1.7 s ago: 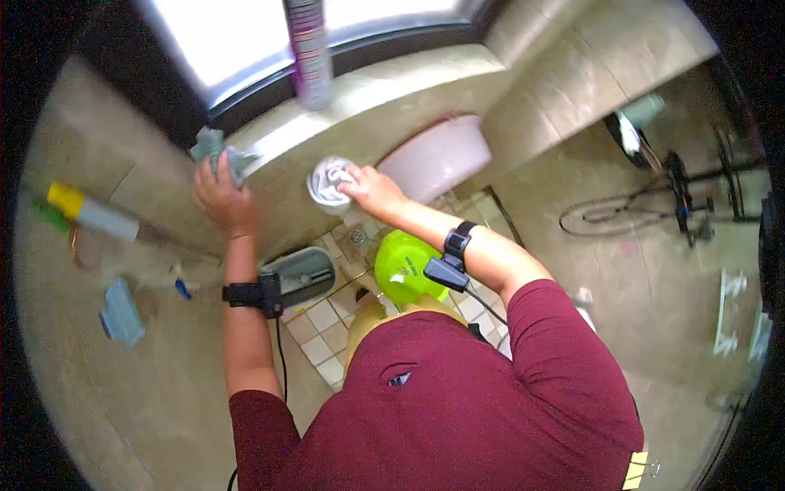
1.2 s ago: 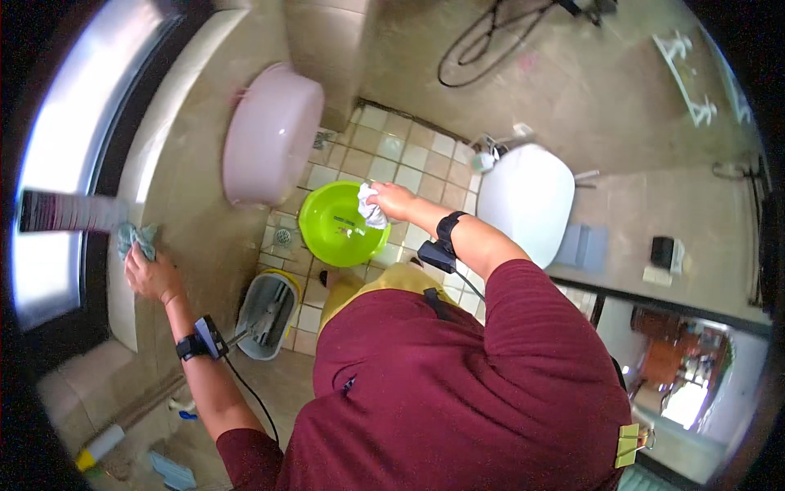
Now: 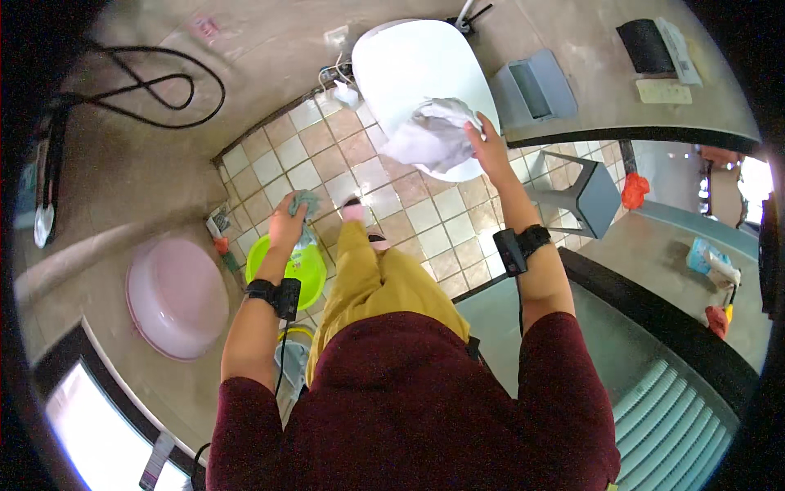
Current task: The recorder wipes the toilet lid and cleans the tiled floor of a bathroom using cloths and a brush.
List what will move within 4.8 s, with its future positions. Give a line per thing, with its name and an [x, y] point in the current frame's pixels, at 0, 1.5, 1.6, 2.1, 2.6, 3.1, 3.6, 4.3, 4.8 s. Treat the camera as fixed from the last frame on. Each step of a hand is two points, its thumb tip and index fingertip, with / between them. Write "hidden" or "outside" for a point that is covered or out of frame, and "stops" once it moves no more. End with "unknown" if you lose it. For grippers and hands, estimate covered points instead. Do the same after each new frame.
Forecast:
grey-green cloth: [303, 205] [396, 52] [402, 39] [469, 76] [399, 51] [434, 143] [380, 47] stops
white cloth: [432, 136] [477, 108] [476, 107] [474, 109] [476, 108] [480, 107] [473, 109] [456, 79] [436, 133]
left hand: [305, 205]/[297, 193] [397, 69]/[407, 50] [407, 53]/[413, 37] [468, 94]/[479, 84] [402, 68]/[405, 52] [426, 163]/[446, 149] [387, 59]/[385, 44] stops
right hand: [468, 125]/[478, 117] [473, 106]/[484, 97] [472, 105]/[483, 98] [469, 106]/[478, 101] [470, 107]/[480, 99] [471, 105]/[479, 99] [469, 106]/[479, 98] [454, 69]/[463, 55] [419, 124]/[436, 126]

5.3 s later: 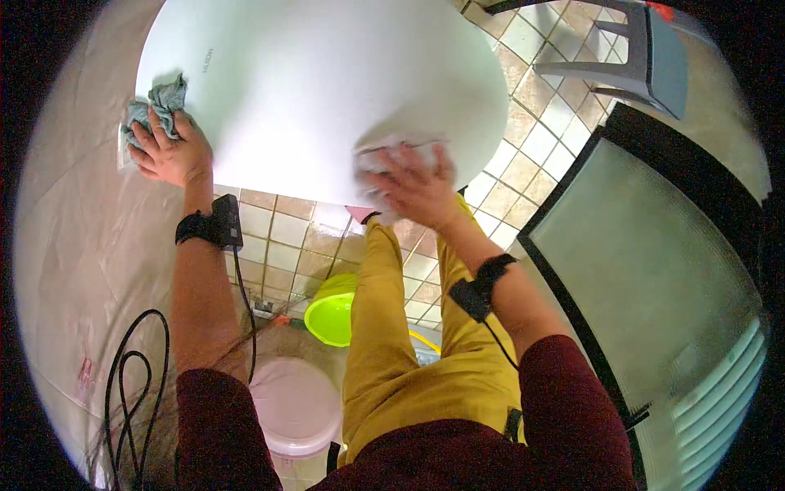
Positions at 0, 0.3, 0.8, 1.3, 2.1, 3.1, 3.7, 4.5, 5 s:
grey-green cloth: [157, 107] [162, 104] [245, 109] [264, 119] [267, 126] [289, 125] [342, 257] [354, 156] [52, 186]
white cloth: [400, 168] [474, 76] [464, 118] [332, 220] [445, 172] [496, 169] hidden hidden [242, 269]
left hand: [182, 109]/[153, 105] [187, 110]/[159, 104] [289, 122]/[253, 98] [315, 136]/[268, 108] [321, 144]/[271, 114] [309, 152]/[308, 123] [329, 268]/[330, 241] [356, 197]/[333, 142] unknown
right hand: [386, 197]/[373, 172] [457, 83]/[472, 55] [481, 115]/[502, 114] [343, 210]/[328, 203] [456, 177]/[441, 164] [495, 164]/[484, 158] unknown

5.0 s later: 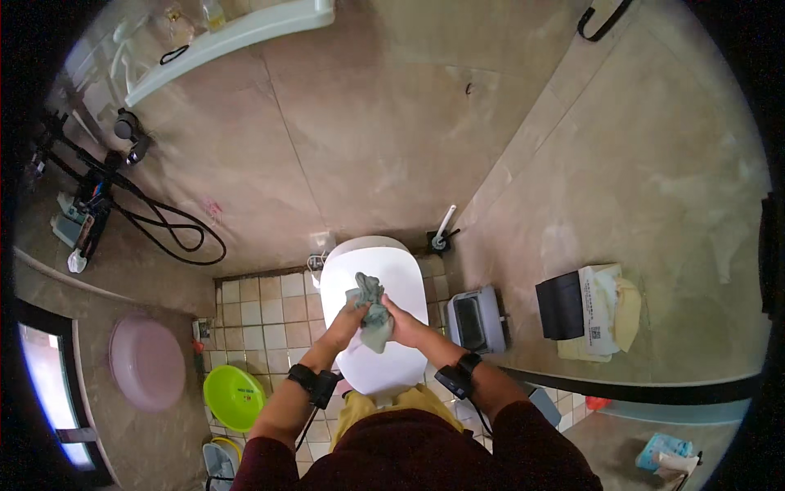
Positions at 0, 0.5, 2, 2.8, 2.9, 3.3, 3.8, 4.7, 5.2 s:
grey-green cloth: [372, 311] [407, 117] [375, 134] [346, 196] [340, 186] [249, 129] [229, 194] [362, 287] [365, 386]
white cloth: [375, 340] [392, 153] [435, 95] [319, 214] [314, 205] [230, 163] [229, 144] [400, 284] [371, 369]
left hand: [370, 307]/[372, 298] [305, 309]/[311, 297] [297, 375]/[297, 373] [304, 420]/[304, 416] [304, 421]/[303, 417] [288, 419]/[288, 415] [290, 415]/[288, 410] [297, 429]/[295, 426] [337, 450]/[335, 447]
right hand: [388, 295]/[366, 305] [401, 129]/[422, 114] [412, 124]/[402, 110] [344, 187]/[358, 172] [325, 196]/[337, 180] [225, 143]/[227, 137] [223, 181]/[220, 176] [375, 283]/[369, 271] [372, 392]/[369, 384]

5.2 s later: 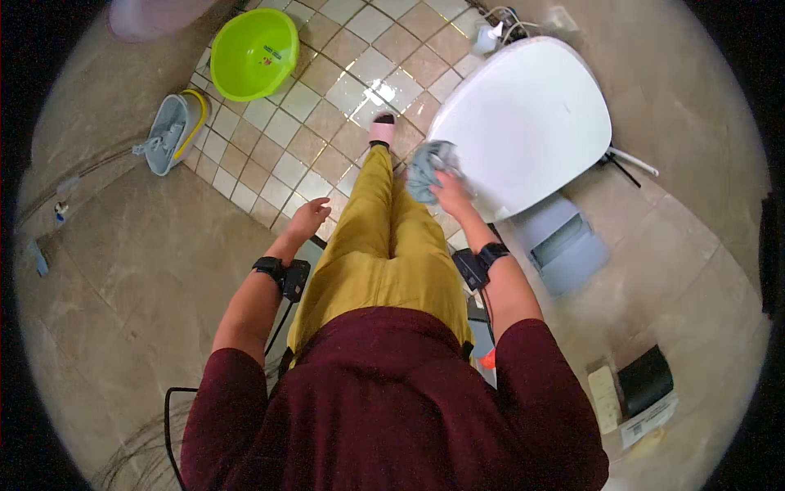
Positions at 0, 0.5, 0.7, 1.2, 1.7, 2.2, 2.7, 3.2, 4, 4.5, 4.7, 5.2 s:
grey-green cloth: [428, 169] [369, 178] [362, 173] [366, 167] [373, 194] [412, 223] [455, 233] [395, 181] stops
white cloth: [449, 160] [377, 227] [392, 222] [435, 240] [488, 224] [492, 198] stops
left hand: [332, 209]/[329, 200] [356, 200]/[362, 197] [342, 194]/[348, 190] [345, 214]/[348, 205] [370, 236]/[365, 228] [396, 263]/[394, 255] [362, 235]/[364, 234] [330, 214]/[333, 211] [308, 188]/[312, 188] [279, 199]/[285, 199] [262, 220]/[267, 219] [267, 207]/[272, 207]
right hand: [435, 187]/[438, 175] [375, 216]/[371, 206] [391, 237]/[394, 217] [430, 264]/[439, 247] [504, 248]/[531, 238] [403, 269]/[414, 256] [445, 284]/[452, 273] [428, 291]/[433, 279] [432, 277]/[434, 263] [439, 255]/[441, 243] [419, 243]/[419, 229] [442, 254]/[444, 241]

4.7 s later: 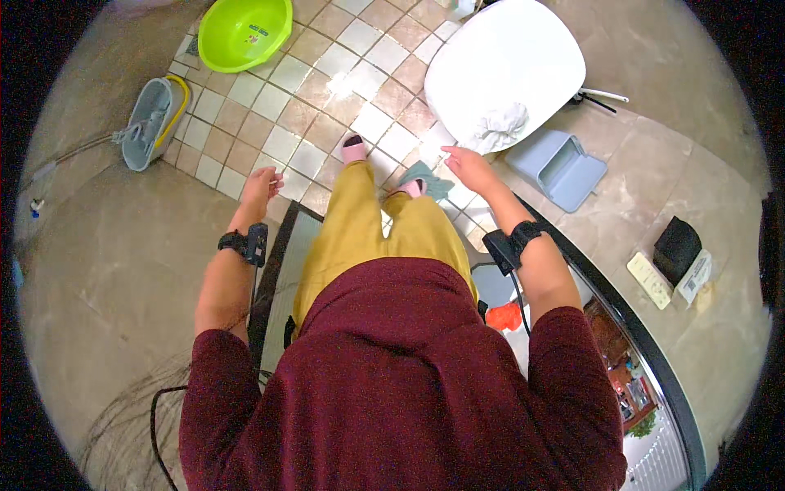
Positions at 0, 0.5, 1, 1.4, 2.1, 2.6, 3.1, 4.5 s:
left hand: [275, 167]/[279, 168] [286, 145]/[289, 148] [283, 193]/[288, 193] [304, 254]/[304, 251] [346, 345]/[337, 347] [360, 352]/[349, 354] [361, 339]/[353, 335] [274, 183]/[277, 180]
right hand: [450, 162]/[447, 151] [470, 175]/[468, 165] [445, 143]/[439, 133] [454, 135]/[445, 126] [417, 179]/[404, 173] [418, 181]/[405, 177] [415, 189]/[403, 185] [416, 40]/[406, 34]

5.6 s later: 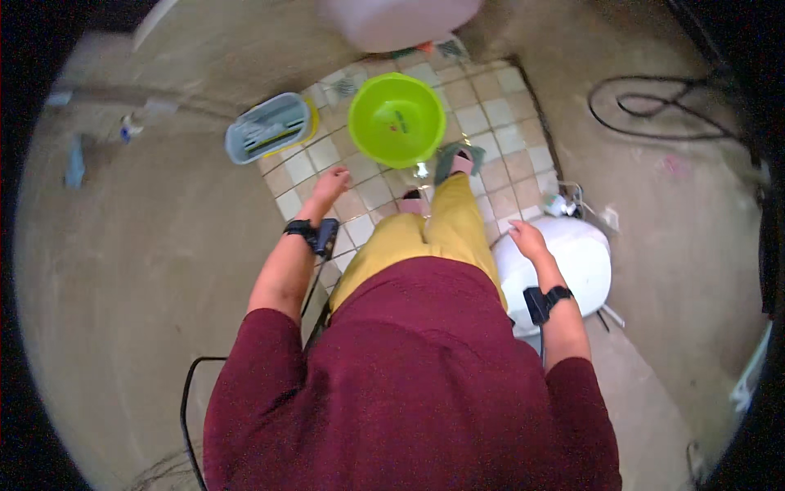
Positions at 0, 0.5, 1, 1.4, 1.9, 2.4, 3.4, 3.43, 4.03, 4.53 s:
grey-green cloth: [459, 161] [459, 161] [459, 161] [459, 161] [459, 161] [444, 165] [493, 148] [496, 146] [504, 108] [508, 79]
left hand: [349, 174]/[349, 171] [329, 169]/[330, 168] [373, 156]/[373, 155] [381, 195]/[380, 194] [388, 204]/[387, 204] [414, 194]/[414, 196] [470, 155]/[469, 165] [475, 150]/[473, 162] [492, 109]/[503, 115] [507, 71]/[509, 76]
right hand: [513, 233]/[513, 221] [509, 196]/[511, 183] [516, 248]/[514, 238] [495, 237]/[493, 228] [460, 199]/[455, 191] [450, 183]/[444, 169] [479, 165]/[479, 163] [484, 159]/[483, 158] [496, 121]/[494, 104] [527, 62]/[521, 53]

